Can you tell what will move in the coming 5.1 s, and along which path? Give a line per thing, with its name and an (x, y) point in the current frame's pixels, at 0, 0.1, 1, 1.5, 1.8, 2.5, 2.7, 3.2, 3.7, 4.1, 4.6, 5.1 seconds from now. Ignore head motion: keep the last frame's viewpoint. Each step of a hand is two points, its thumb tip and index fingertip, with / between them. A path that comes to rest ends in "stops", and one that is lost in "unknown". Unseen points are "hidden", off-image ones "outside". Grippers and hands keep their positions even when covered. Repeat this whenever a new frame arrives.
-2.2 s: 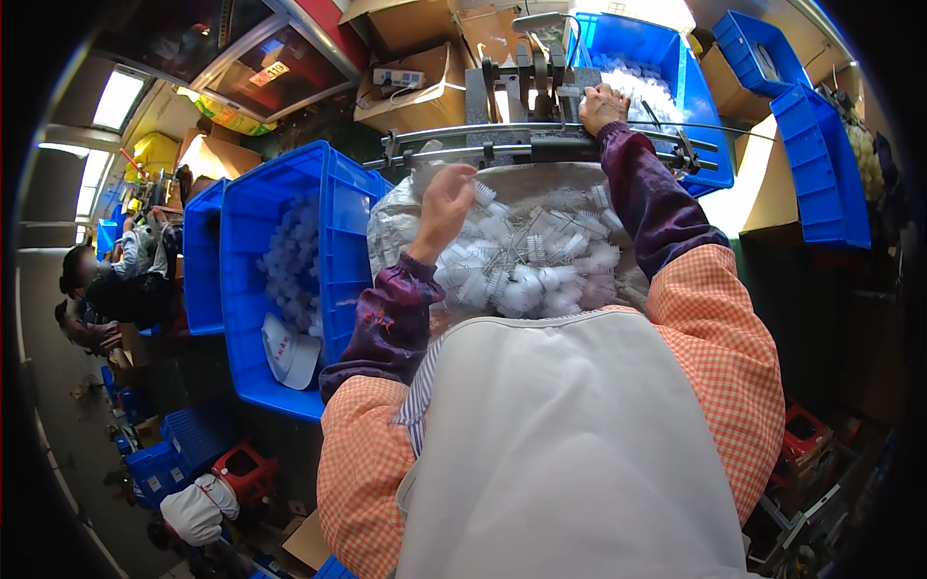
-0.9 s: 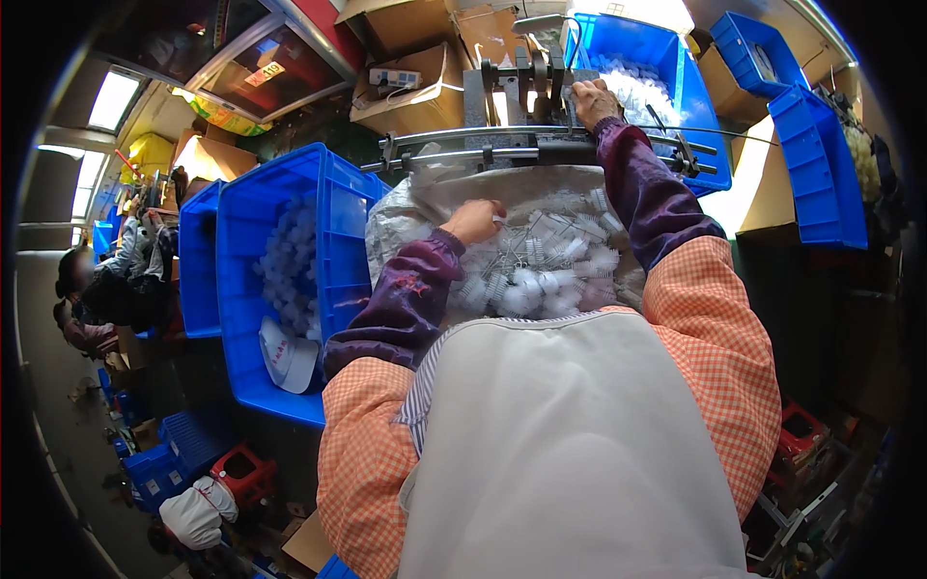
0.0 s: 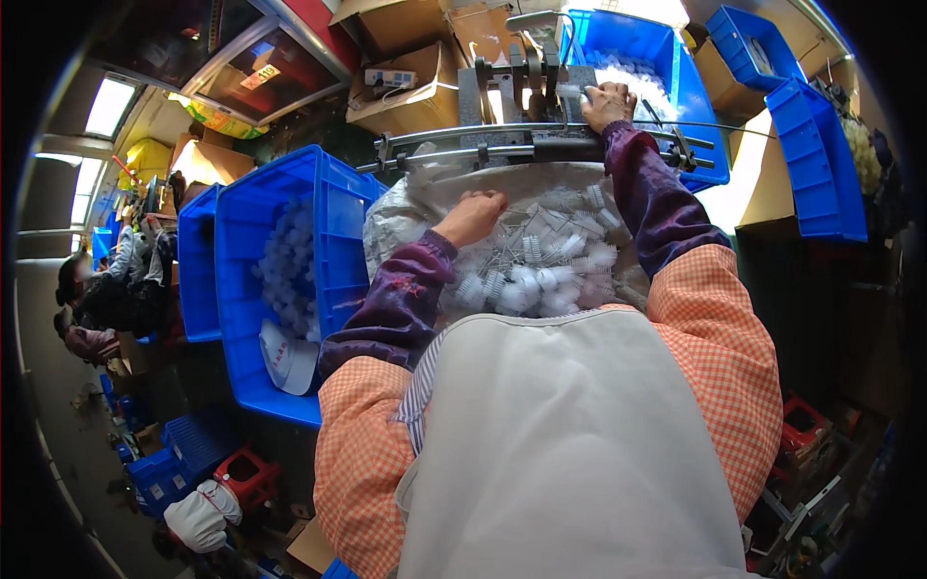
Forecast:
machine sliding carriage with black grip: (562, 149) (562, 149) (562, 149) (562, 149) (562, 149) (562, 149) (562, 149) (562, 149) (519, 152) (562, 149) stops
white wire-stem brush: (569, 91) (569, 91) (594, 86) hidden hidden hidden hidden hidden hidden hidden hidden hidden
white wire-stem brush: hidden hidden (519, 182) (572, 160) (571, 92) (565, 91) (565, 91) (571, 92) (542, 92) (569, 92) (622, 86) hidden
left hand: (499, 212)/(503, 208) (502, 210)/(504, 206) (510, 179)/(517, 173) (558, 161)/(561, 149) (551, 205)/(552, 179) (541, 227)/(547, 222) (539, 217)/(545, 212) (505, 202)/(500, 191) (527, 203)/(529, 198) (536, 197)/(542, 193) (554, 197)/(556, 189) (553, 198)/(538, 185)
right hand: (583, 100)/(590, 93) (580, 102)/(587, 95) (601, 93)/(600, 87) (573, 155)/(560, 146) (579, 96)/(579, 90) (571, 93)/(573, 88) (570, 94)/(573, 89) (582, 97)/(586, 90) (551, 101)/(556, 95) (584, 103)/(587, 93) (627, 94)/(635, 76) (555, 189)/(548, 184)

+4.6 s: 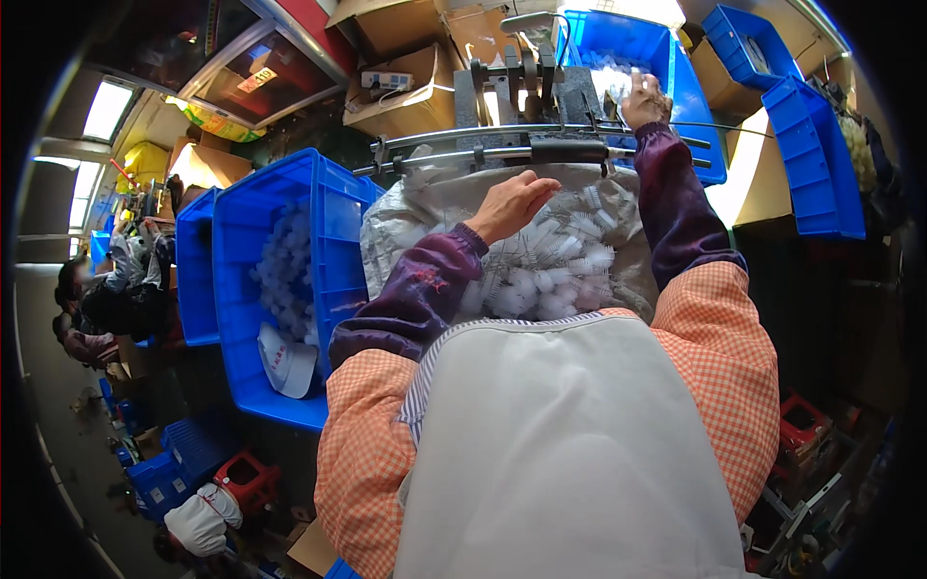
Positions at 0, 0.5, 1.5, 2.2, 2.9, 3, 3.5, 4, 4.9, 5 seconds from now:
machine sliding carriage with black grip: (566, 151) (566, 151) (566, 151) (566, 151) (519, 152) (527, 152) (563, 150) stops
white wire-stem brush: hidden (536, 190) (564, 91) (563, 91) (535, 93) (540, 94) (599, 83) hidden hidden hidden
white wire-stem brush: hidden hidden (517, 197) (517, 201) (515, 198) (509, 194) (516, 172) (567, 121) (560, 91) (562, 91)
left hand: (549, 198)/(551, 190) (548, 199)/(533, 186) (536, 201)/(524, 185) (530, 200)/(523, 191) (525, 196)/(526, 189) (520, 193)/(521, 187) (514, 165)/(512, 161) (530, 174)/(524, 165) (519, 190)/(517, 184) (523, 191)/(522, 184)
right hand: (621, 93)/(629, 76) (550, 190)/(543, 185) (570, 95)/(570, 89) (570, 94)/(573, 85) (543, 101)/(548, 94) (547, 102)/(552, 96) (607, 88)/(609, 80) (566, 122)/(567, 121) (563, 93)/(565, 88) (568, 92)/(570, 87)

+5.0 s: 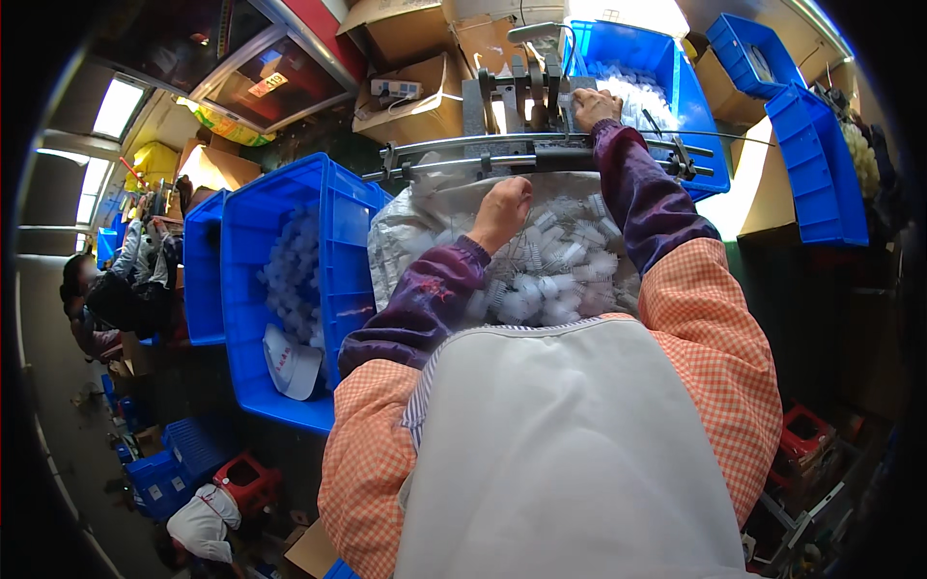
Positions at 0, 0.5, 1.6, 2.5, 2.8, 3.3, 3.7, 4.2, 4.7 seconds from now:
white cap with red lettering: (293, 363) (293, 363) (293, 363) (293, 363) (290, 362) (293, 355) (217, 370) (108, 364) hidden
machine sliding carriage with black grip: (566, 158) (544, 158) (556, 153) stops
white wire-stem brush: hidden (530, 191) (552, 171) (564, 164) (555, 172) (570, 181) (547, 179) (555, 175) (560, 197)
left hand: (529, 198)/(527, 191) (532, 194)/(531, 180) (543, 176)/(537, 165) (348, 260)/(336, 242) (290, 372)/(294, 371) (301, 380)/(295, 380) (191, 387)/(185, 387) (124, 395)/(111, 356) (381, 446)/(387, 388)
right hand: (574, 102)/(576, 96) (561, 112)/(568, 103) (583, 140)/(577, 123) (565, 170)/(558, 152) (552, 177)/(545, 162) (569, 187)/(562, 174) (549, 184)/(539, 170) (558, 184)/(549, 170) (569, 204)/(561, 190)

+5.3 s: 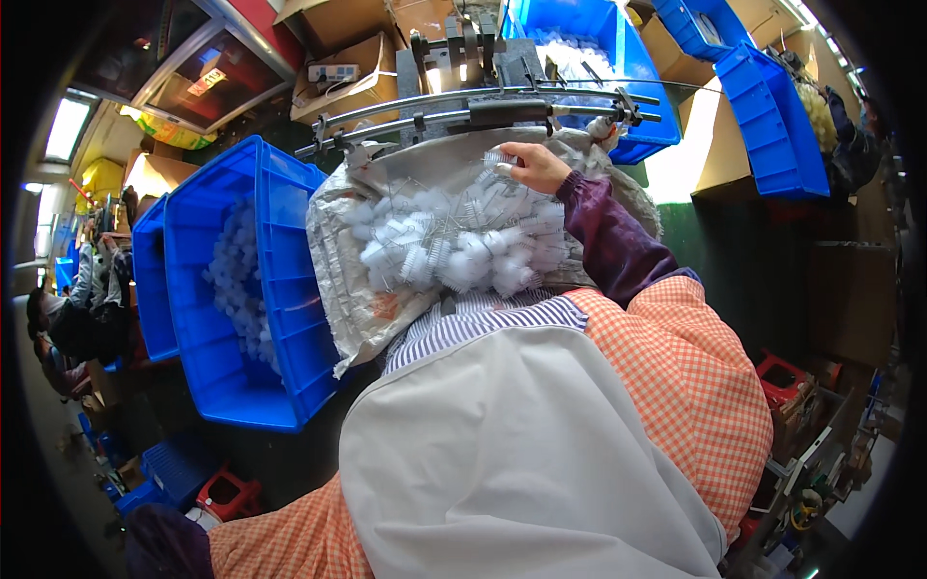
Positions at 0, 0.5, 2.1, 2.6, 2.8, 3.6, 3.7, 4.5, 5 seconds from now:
machine sliding carriage with black grip: (508, 113) (508, 113) (508, 113) (508, 113) (508, 113) (479, 121) (496, 119) (510, 114) (510, 114)
white wire-stem brush: (497, 161) (502, 134) (508, 58) (501, 56) (509, 59) (490, 62) (500, 61) hidden hidden
white wire-stem brush: hidden hidden hidden hidden hidden (371, 226) (364, 217) (457, 137) (507, 59)
left hand: (264, 469)/(266, 391) (226, 494)/(223, 411) unknown
right hand: (499, 167)/(495, 152) (511, 145)/(501, 128) (510, 61)/(512, 55) (502, 59)/(503, 55) (516, 60)/(522, 55) (499, 69)/(502, 62) (512, 69)/(515, 60) (472, 144)/(457, 133) (513, 61)/(514, 55)

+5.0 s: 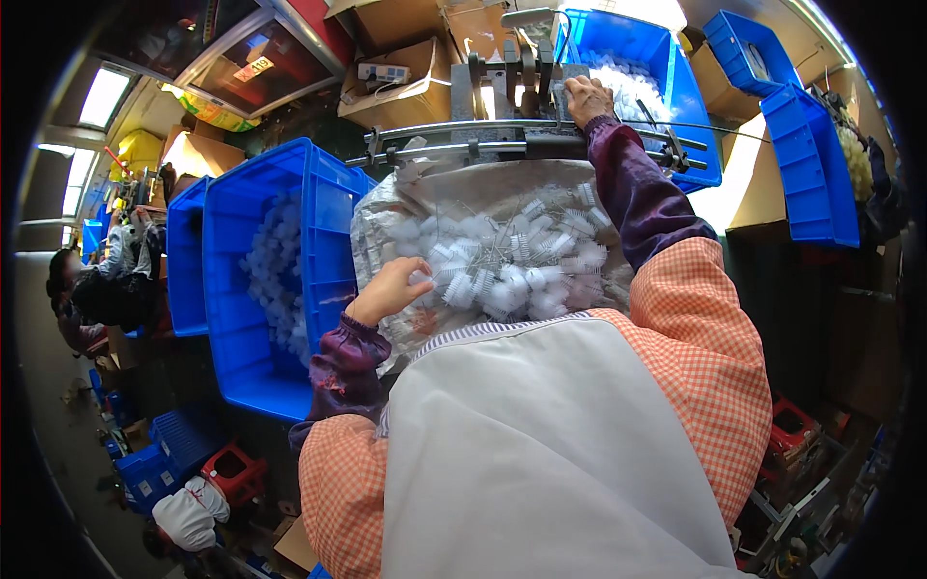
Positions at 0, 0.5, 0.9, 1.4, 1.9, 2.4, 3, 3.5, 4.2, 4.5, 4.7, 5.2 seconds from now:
machine sliding carriage with black grip: (559, 146) (559, 146) (559, 146) (541, 149) (548, 148) (561, 148) (561, 148) (561, 148) (514, 149) (556, 148) stops
white wire-stem brush: (561, 90) (560, 90) (558, 89) (551, 89) (557, 91) (607, 84) hidden hidden hidden hidden hidden hidden
white wire-stem brush: hidden hidden hidden (416, 246) (438, 225) (506, 180) (561, 89) (559, 89) (532, 89) (561, 90) (590, 86) hidden
white wire-stem brush: hidden hidden hidden hidden hidden hidden hidden (501, 191) (501, 200) (498, 189) (518, 184) (541, 135)
left hand: (431, 285)/(426, 274) (418, 250)/(418, 242) (439, 261)/(438, 245) (419, 254)/(422, 242) (438, 226)/(445, 217) (496, 179)/(503, 163) (513, 227)/(511, 220) (503, 192)/(507, 189) (497, 200)/(506, 193) (491, 193)/(495, 182) (508, 186)/(509, 175) (520, 169)/(510, 149)
right hand: (566, 92)/(567, 86) (564, 91)/(567, 86) (563, 89)/(565, 84) (561, 100)/(566, 94) (568, 101)/(571, 93) (608, 92)/(615, 69) (570, 93)/(566, 86) (567, 90)/(565, 84) (540, 100)/(547, 92) (576, 100)/(578, 91) (596, 92)/(595, 86) (550, 140)/(540, 128)

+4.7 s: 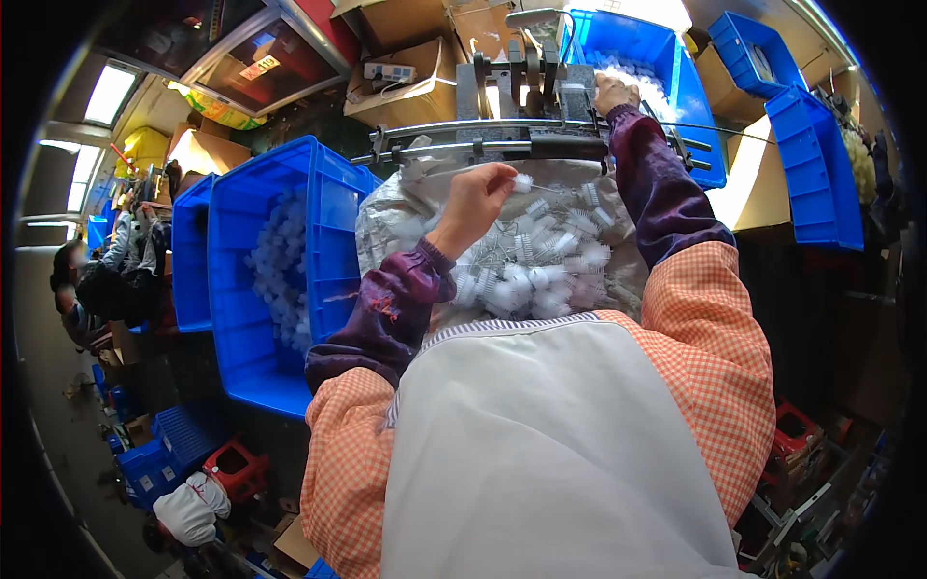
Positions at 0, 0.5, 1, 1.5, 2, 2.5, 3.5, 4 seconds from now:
machine sliding carriage with black grip: (566, 148) (566, 148) (566, 148) (566, 148) (521, 146) (564, 146) stops
white wire-stem brush: (521, 182) (544, 133) (562, 89) (567, 88) (536, 89) (594, 89) hidden hidden
white wire-stem brush: hidden hidden hidden hidden (476, 175) (504, 170) (562, 87) (567, 88)
left hand: (511, 184)/(512, 173) (524, 168)/(514, 147) (454, 217)/(454, 207) (452, 207)/(451, 192) (478, 182)/(477, 167) (501, 166)/(495, 156) (521, 232)/(522, 227) (509, 222)/(511, 217)
right hand: (600, 91)/(598, 85) (554, 139)/(544, 127) (576, 95)/(568, 86) (580, 99)/(587, 90) (543, 97)/(551, 91) (600, 94)/(600, 85) (567, 89)/(568, 85) (576, 89)/(581, 82)

